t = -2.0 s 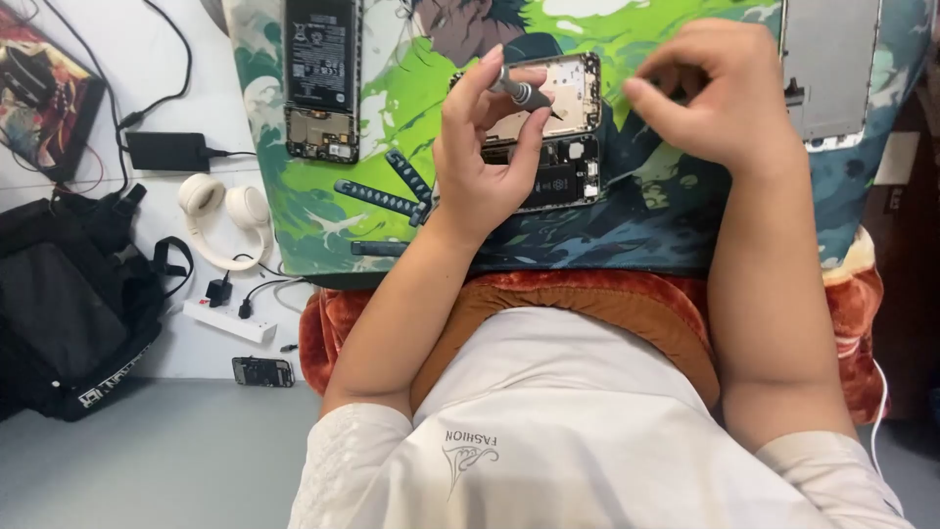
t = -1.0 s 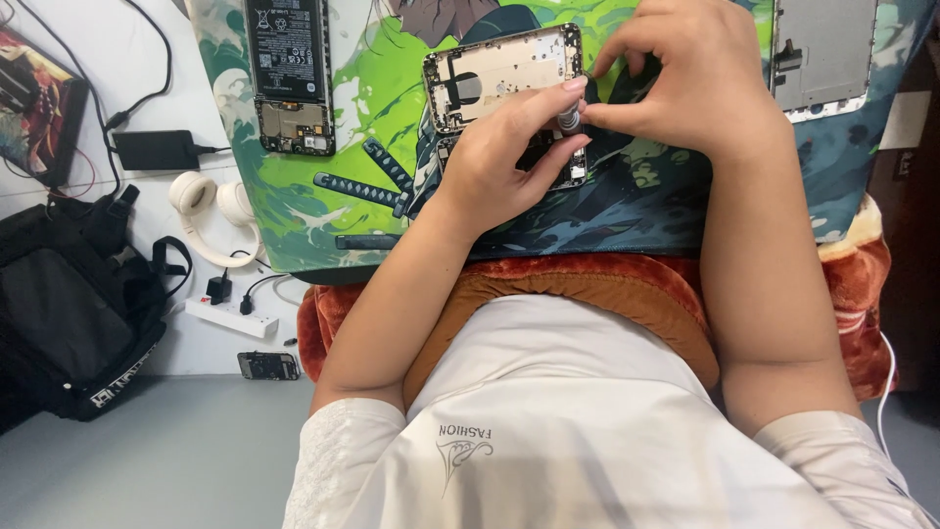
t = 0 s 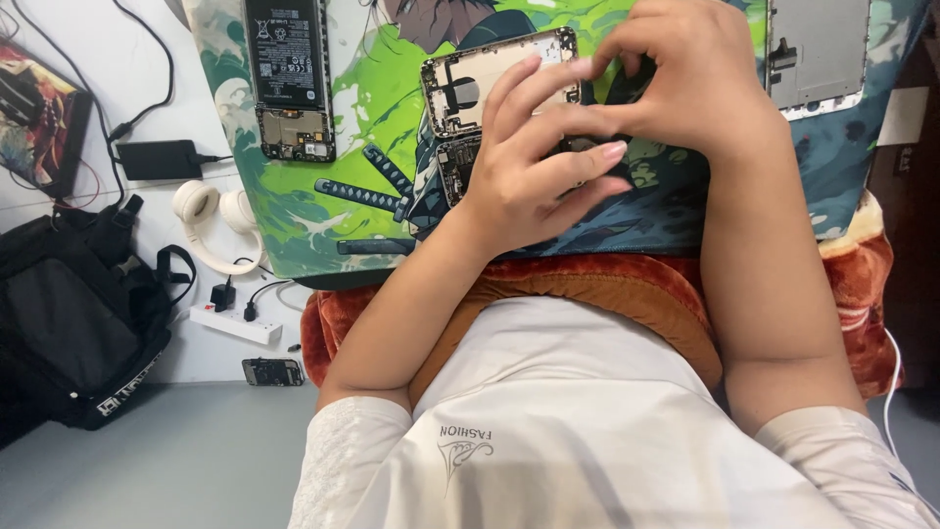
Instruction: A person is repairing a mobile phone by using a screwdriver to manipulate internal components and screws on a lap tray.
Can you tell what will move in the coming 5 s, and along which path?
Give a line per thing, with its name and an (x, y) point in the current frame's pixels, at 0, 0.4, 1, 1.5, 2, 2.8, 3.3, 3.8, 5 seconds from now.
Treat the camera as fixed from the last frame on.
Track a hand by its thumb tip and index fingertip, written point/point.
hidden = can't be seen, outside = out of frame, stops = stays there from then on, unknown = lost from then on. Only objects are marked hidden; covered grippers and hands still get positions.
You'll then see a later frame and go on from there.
gray precision screwdriver: hidden hidden hidden hidden (510, 66) (504, 85) (513, 92) hidden (572, 141)
left hand: (625, 182)/(616, 158) (613, 152)/(591, 163) (615, 166)/(614, 149) (586, 137)/(603, 100) (527, 89)/(492, 35) (527, 106)/(478, 65) (534, 112)/(493, 73) (548, 118)/(545, 89) (577, 153)/(578, 119)
right hand: (580, 94)/(598, 73) (589, 95)/(599, 83) (593, 89)/(598, 80) (609, 92)/(594, 78) (574, 90)/(597, 80) (542, 100)/(548, 92) (546, 102)/(551, 100) (550, 106)/(555, 106) (583, 101)/(600, 95)

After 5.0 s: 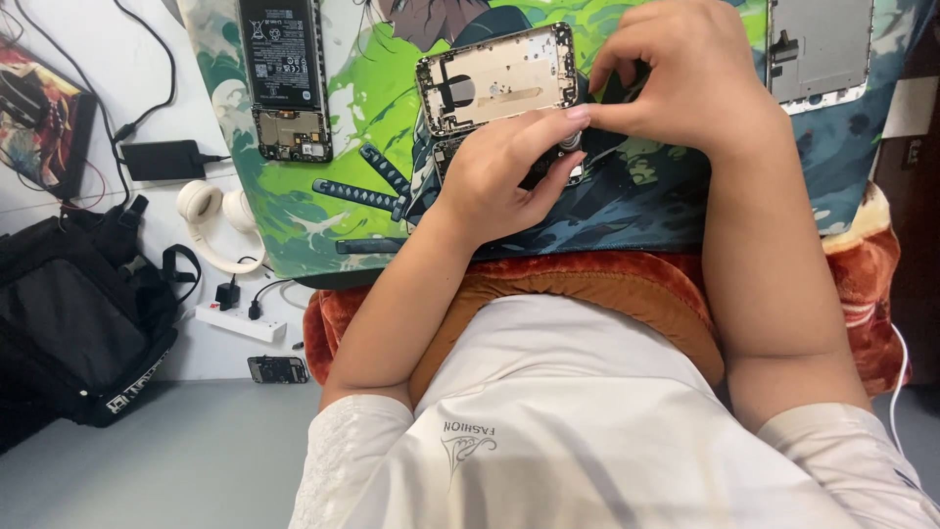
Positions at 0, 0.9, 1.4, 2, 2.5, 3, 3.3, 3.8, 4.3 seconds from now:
gray precision screwdriver: (570, 140) hidden hidden hidden (440, 54) (470, 56) (470, 55) (468, 63) (468, 67)
left hand: (576, 152)/(575, 117) (590, 182)/(621, 188) (612, 205)/(594, 192) (607, 191)/(617, 175) (467, 72)/(396, 21) (496, 83)/(441, 28) (497, 81)/(442, 25) (501, 82)/(437, 35) (500, 87)/(434, 42)
right hand: (583, 98)/(600, 92) (580, 98)/(597, 92) (574, 102)/(596, 94) (599, 96)/(594, 95) (562, 103)/(590, 89) (567, 71)/(587, 78) (538, 87)/(550, 88) (506, 83)/(519, 92) (516, 82)/(517, 87)

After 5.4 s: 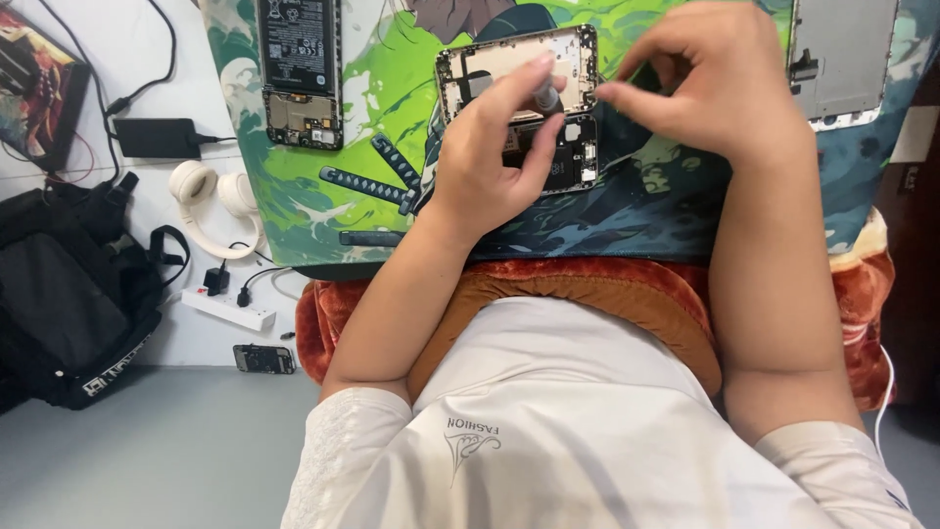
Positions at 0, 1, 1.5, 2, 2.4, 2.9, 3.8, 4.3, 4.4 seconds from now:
gray precision screwdriver: (546, 98) hidden hidden hidden hidden (521, 92) (538, 78) (532, 85) (529, 69)
left hand: (560, 119)/(544, 69) (575, 147)/(589, 123) (594, 159)/(580, 173) (581, 162)/(613, 171) (594, 177)/(583, 161) (512, 104)/(502, 92) (536, 91)/(520, 66) (524, 90)/(512, 68) (547, 100)/(510, 40)
right hand: (595, 85)/(625, 80) (594, 104)/(621, 90) (584, 112)/(624, 93) (581, 109)/(620, 88) (588, 109)/(621, 92) (575, 130)/(620, 96) (558, 85)/(571, 72) (557, 96)/(566, 97) (554, 97)/(567, 102)

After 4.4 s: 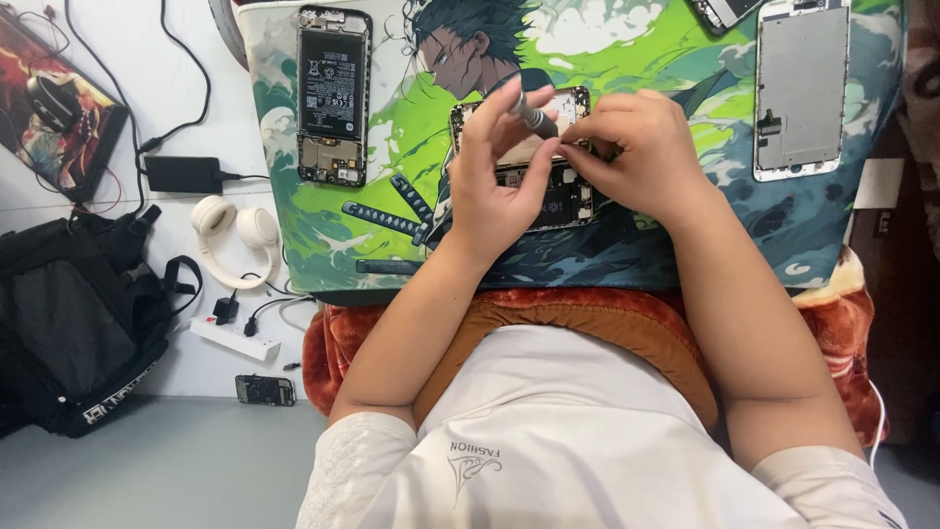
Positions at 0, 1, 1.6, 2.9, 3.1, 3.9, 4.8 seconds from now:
gray precision screwdriver: (535, 118) (530, 125) (533, 126) (511, 146) (528, 154) hidden hidden
left hand: (549, 144)/(519, 95) (545, 145)/(512, 108) (549, 148)/(516, 104) (527, 162)/(499, 129) (542, 171)/(526, 140) (559, 176)/(558, 153) (570, 164)/(556, 178)
right hand: (555, 142)/(567, 147) (554, 142)/(564, 148) (554, 145)/(564, 147) (594, 113)/(610, 124) (575, 156)/(614, 152) stops

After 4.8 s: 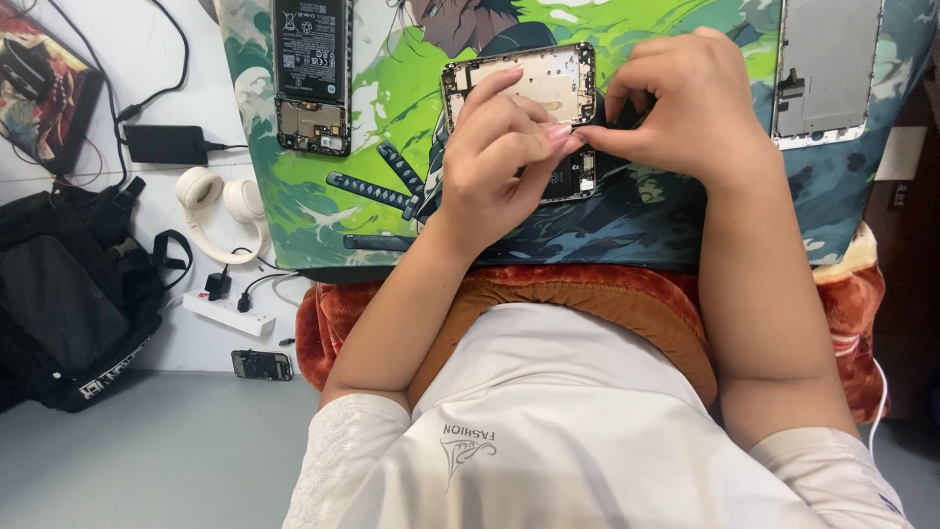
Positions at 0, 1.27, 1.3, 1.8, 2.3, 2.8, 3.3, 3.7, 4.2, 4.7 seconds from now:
gray precision screwdriver: hidden hidden hidden hidden hidden (474, 74) (487, 84) (487, 86) (504, 97) (619, 101)
left hand: (571, 135)/(556, 151) (581, 149)/(563, 145) (580, 144)/(559, 146) (552, 134)/(569, 150) (556, 137)/(580, 128) (493, 93)/(451, 55) (508, 102)/(474, 60) (507, 105)/(466, 62) (526, 116)/(480, 72) outside
right hand: (579, 126)/(619, 121) (580, 128)/(615, 122) (577, 130)/(615, 122) (577, 123)/(614, 120) (573, 125)/(615, 119) (574, 135)/(613, 119) (571, 131)/(614, 118) (558, 119)/(574, 102) (538, 115)/(551, 117) (567, 93)/(614, 112)

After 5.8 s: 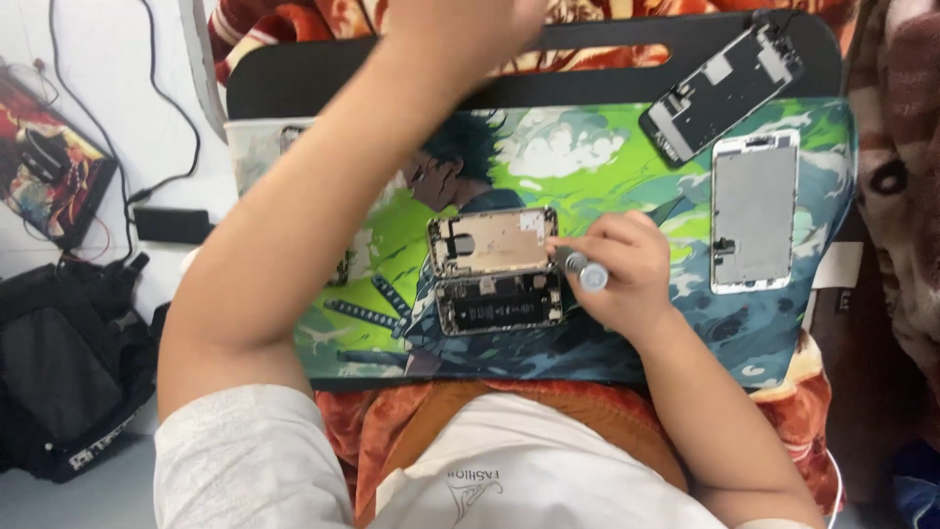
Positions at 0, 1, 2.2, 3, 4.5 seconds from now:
gray precision screwdriver: (579, 266) (498, 278) (507, 303) (535, 318) hidden
left hand: (555, 28)/(572, 36) (512, 288)/(481, 272) (525, 313)/(492, 301) (547, 326)/(527, 316) (552, 354)/(569, 370)
right hand: (550, 247)/(552, 245) (521, 280)/(525, 249) (556, 262)/(576, 259) (560, 268)/(575, 263) (568, 262)/(575, 263)

